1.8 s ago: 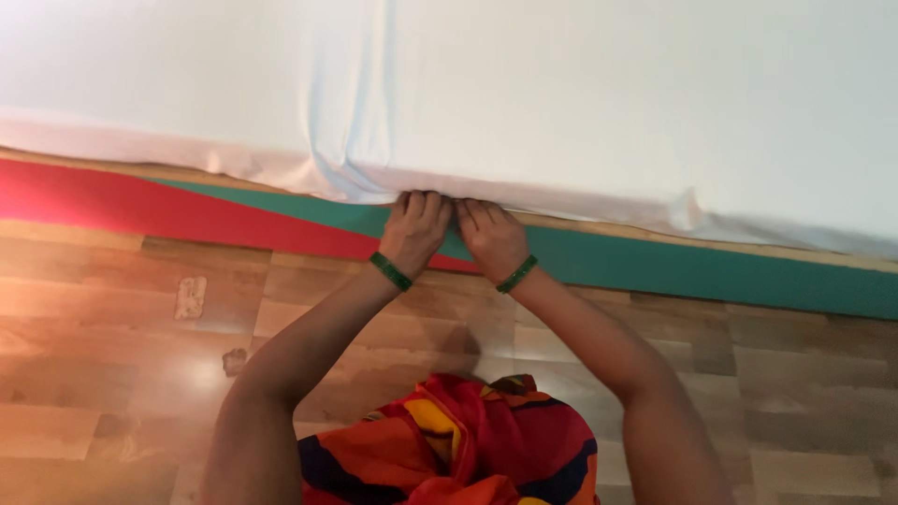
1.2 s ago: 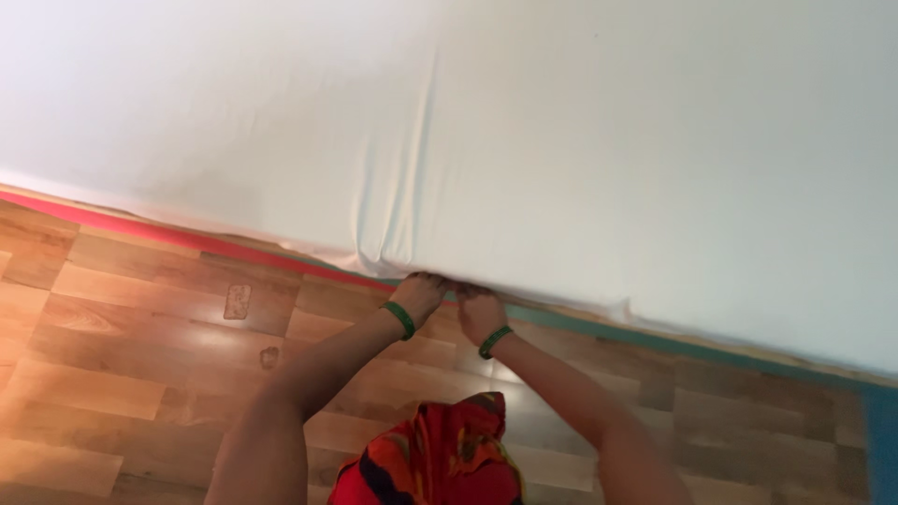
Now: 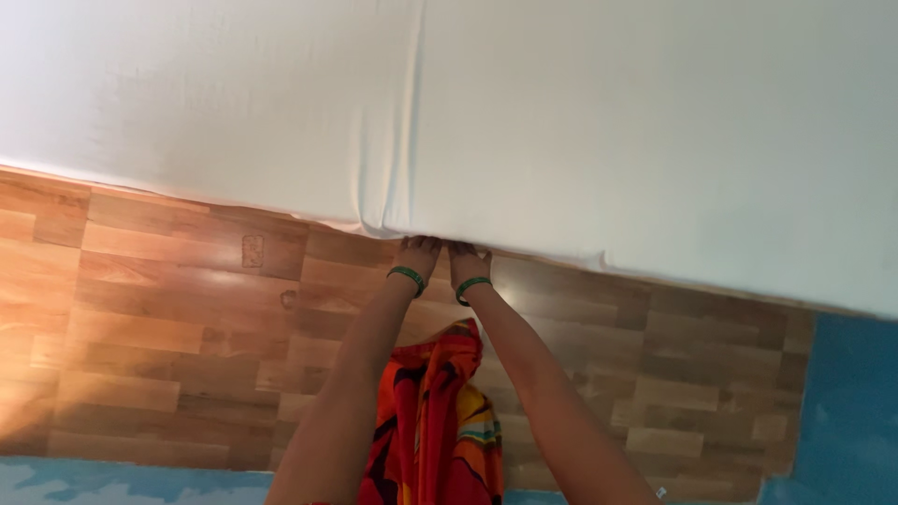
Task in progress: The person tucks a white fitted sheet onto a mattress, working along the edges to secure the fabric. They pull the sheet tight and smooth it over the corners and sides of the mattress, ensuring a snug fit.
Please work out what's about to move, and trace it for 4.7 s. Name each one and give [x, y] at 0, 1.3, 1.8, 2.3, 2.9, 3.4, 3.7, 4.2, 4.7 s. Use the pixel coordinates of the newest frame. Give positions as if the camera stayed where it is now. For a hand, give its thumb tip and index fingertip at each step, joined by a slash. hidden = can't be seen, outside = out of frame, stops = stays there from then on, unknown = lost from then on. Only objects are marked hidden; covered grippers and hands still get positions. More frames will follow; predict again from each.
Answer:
white fitted sheet: [470, 123] [452, 118] [449, 119] [456, 120] [461, 111] [460, 110] [463, 112] [459, 114] [465, 123]
left hand: [426, 270]/[440, 239] [368, 205]/[372, 218] [353, 211]/[352, 227] [394, 241]/[402, 217] [391, 242]/[395, 230] [387, 246]/[389, 238] [395, 246]/[400, 231] [397, 238]/[404, 231] [366, 214]/[373, 227]
right hand: [458, 268]/[450, 240] [452, 235]/[446, 253] [441, 225]/[436, 238] [432, 253]/[423, 222] [427, 255]/[417, 226] [420, 257]/[415, 232] [425, 261]/[420, 229] [405, 268]/[414, 256] [430, 227]/[423, 239]

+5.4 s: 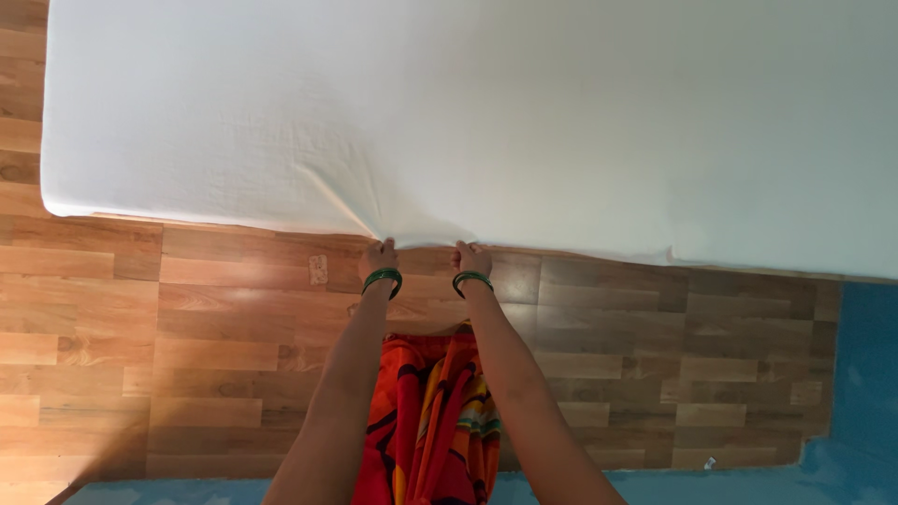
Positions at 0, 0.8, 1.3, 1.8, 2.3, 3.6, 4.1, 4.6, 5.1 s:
left hand: [389, 238]/[395, 257] [355, 228]/[357, 250] [361, 239]/[370, 244] [376, 239]/[378, 243] [375, 244]/[373, 248] [389, 247]/[390, 233] [392, 229]/[387, 209] stops
right hand: [458, 238]/[455, 247] [447, 236]/[445, 247] [467, 241]/[459, 246] [471, 240]/[469, 245] [461, 252]/[460, 253] [454, 273]/[444, 240] [466, 278]/[457, 247] [471, 273]/[459, 240] [459, 264]/[460, 240]

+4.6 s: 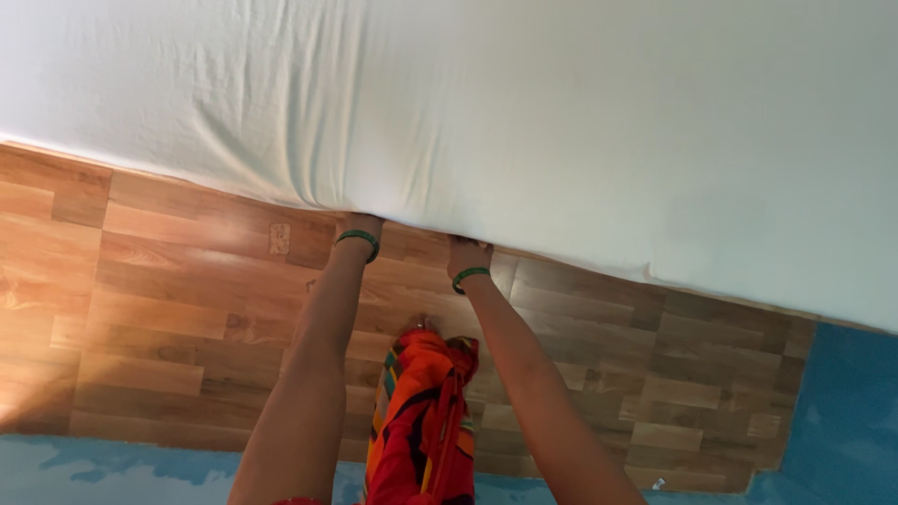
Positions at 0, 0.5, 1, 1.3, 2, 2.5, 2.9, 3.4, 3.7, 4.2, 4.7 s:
white fitted sheet: [484, 119] [478, 119] [484, 107] [481, 107] [474, 114] [472, 118] [483, 107] [473, 104] stops
left hand: [388, 206]/[379, 179] [386, 204]/[377, 181] [397, 210]/[399, 191] [389, 227]/[403, 203] [353, 246]/[370, 206] [365, 225]/[371, 198] [363, 232]/[377, 200] [360, 237]/[374, 199] [359, 237]/[365, 199] [332, 231]/[347, 197] [345, 210]/[346, 191]
right hand: [459, 262]/[451, 226] [448, 251]/[452, 227] [440, 250]/[446, 221] [441, 240]/[445, 220] [456, 246]/[448, 220] [447, 241]/[455, 222] [401, 249]/[406, 215] [403, 225]/[395, 202] [405, 224]/[393, 204] [410, 231]/[398, 212] [399, 245]/[402, 215]

